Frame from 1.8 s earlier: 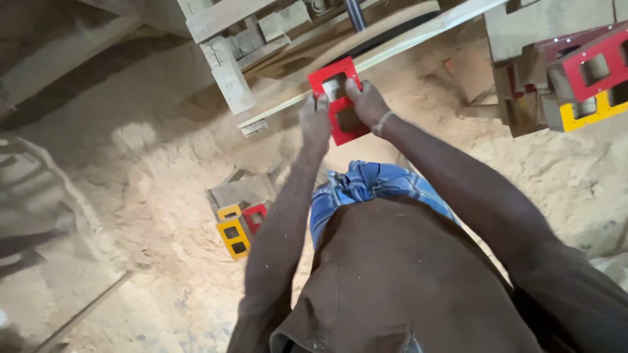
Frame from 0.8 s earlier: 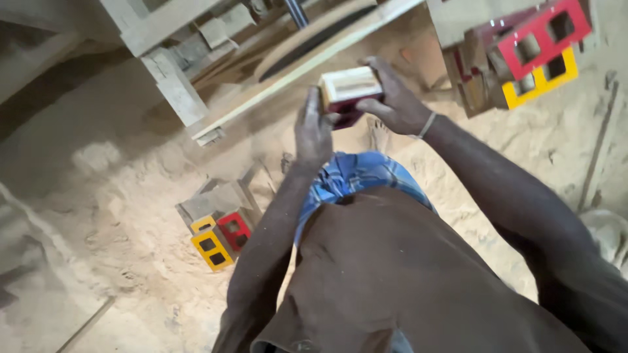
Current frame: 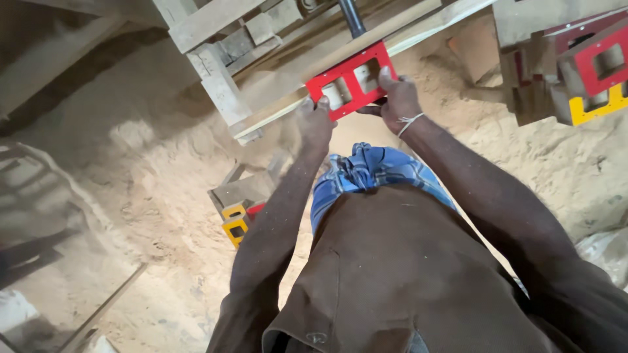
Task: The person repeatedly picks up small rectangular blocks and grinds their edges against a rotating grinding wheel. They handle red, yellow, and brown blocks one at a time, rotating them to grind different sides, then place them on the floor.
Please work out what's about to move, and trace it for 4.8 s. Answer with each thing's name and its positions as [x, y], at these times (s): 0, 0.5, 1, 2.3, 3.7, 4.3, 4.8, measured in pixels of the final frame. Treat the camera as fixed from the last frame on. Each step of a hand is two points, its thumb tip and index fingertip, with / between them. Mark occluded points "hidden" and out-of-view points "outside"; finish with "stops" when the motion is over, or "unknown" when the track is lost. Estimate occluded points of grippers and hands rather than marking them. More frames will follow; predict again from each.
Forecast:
red block with two square holes: [351, 81] [423, 47] [445, 123] [362, 87] [489, 73] [336, 63] [368, 51]
left hand: [325, 97]/[329, 96] [385, 64]/[383, 70] [400, 143]/[377, 108] [346, 82]/[345, 88] [434, 97]/[412, 69] [308, 81]/[311, 79] [341, 67]/[337, 83]
right hand: [385, 68]/[372, 74] [457, 34]/[439, 38] [467, 116]/[479, 75] [401, 57]/[395, 60] [446, 98]/[497, 42] [366, 41]/[357, 54] [398, 24]/[400, 42]

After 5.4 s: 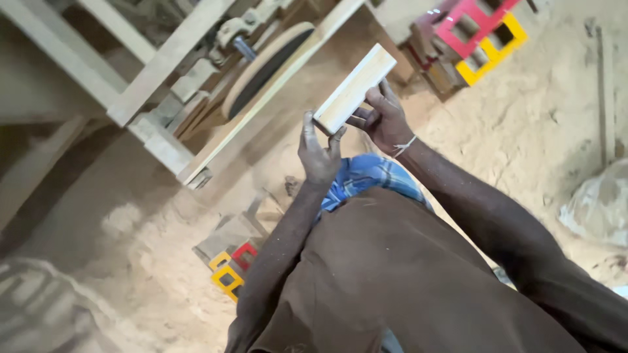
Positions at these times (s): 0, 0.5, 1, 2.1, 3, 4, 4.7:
red block with two square holes: [354, 89] [443, 68] hidden hidden [375, 10] stops
yellow block with two square holes: [229, 282] [229, 282] [229, 282] [271, 123] [257, 93] [221, 118] [266, 70]
left hand: [345, 132]/[311, 114] [328, 174]/[311, 157] [274, 246]/[267, 249] [284, 143]/[258, 138] [224, 87]/[227, 88] [201, 138]/[205, 136] [243, 89]/[245, 89]
right hand: [373, 95]/[365, 76] [441, 65]/[441, 64] [341, 62]/[348, 51] [282, 122]/[280, 125] [241, 71]/[260, 81] [230, 96]/[233, 101] [272, 62]/[277, 53]

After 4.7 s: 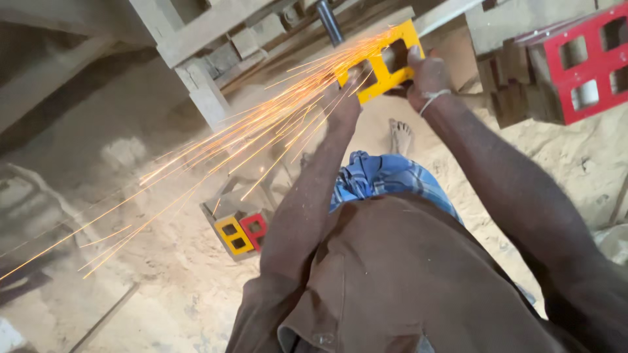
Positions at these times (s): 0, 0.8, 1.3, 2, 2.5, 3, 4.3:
yellow block with two square holes: [379, 64] [332, 99] [360, 82] [308, 93] [365, 56] [361, 73] [316, 73]
left hand: [352, 77]/[350, 76] [312, 89]/[315, 94] [344, 72]/[344, 77] [286, 112]/[288, 112] [335, 81]/[334, 80] [326, 106]/[306, 84] [300, 93]/[302, 92]
right hand: [397, 61]/[402, 52] [338, 77]/[342, 86] [368, 61]/[372, 72] [338, 79]/[337, 84] [395, 41]/[387, 52] [402, 65]/[382, 66] [345, 43]/[336, 61]

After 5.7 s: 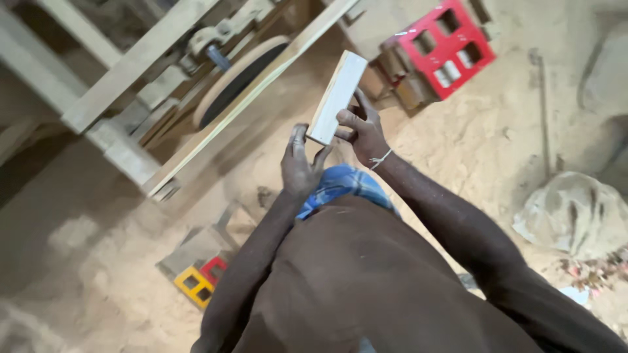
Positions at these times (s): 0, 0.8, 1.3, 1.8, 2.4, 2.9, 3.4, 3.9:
yellow block with two square holes: [337, 98] hidden hidden outside stops
red block with two square holes: [214, 270] [211, 242] [214, 231] [305, 93] [274, 69] [287, 55] [266, 93] [273, 85]
left hand: [325, 149]/[304, 127] [228, 236]/[215, 245] [253, 210]/[252, 213] [285, 111]/[273, 110] [272, 87]/[277, 94] [286, 74]/[280, 68] [244, 126]/[245, 124] [254, 116]/[254, 116]
right hand: [345, 117]/[347, 88] [379, 120]/[385, 107] [321, 161]/[314, 148] [313, 81]/[305, 92] [297, 64]/[304, 78] [310, 53]/[308, 64] [289, 75]/[281, 86] [296, 72]/[290, 83]

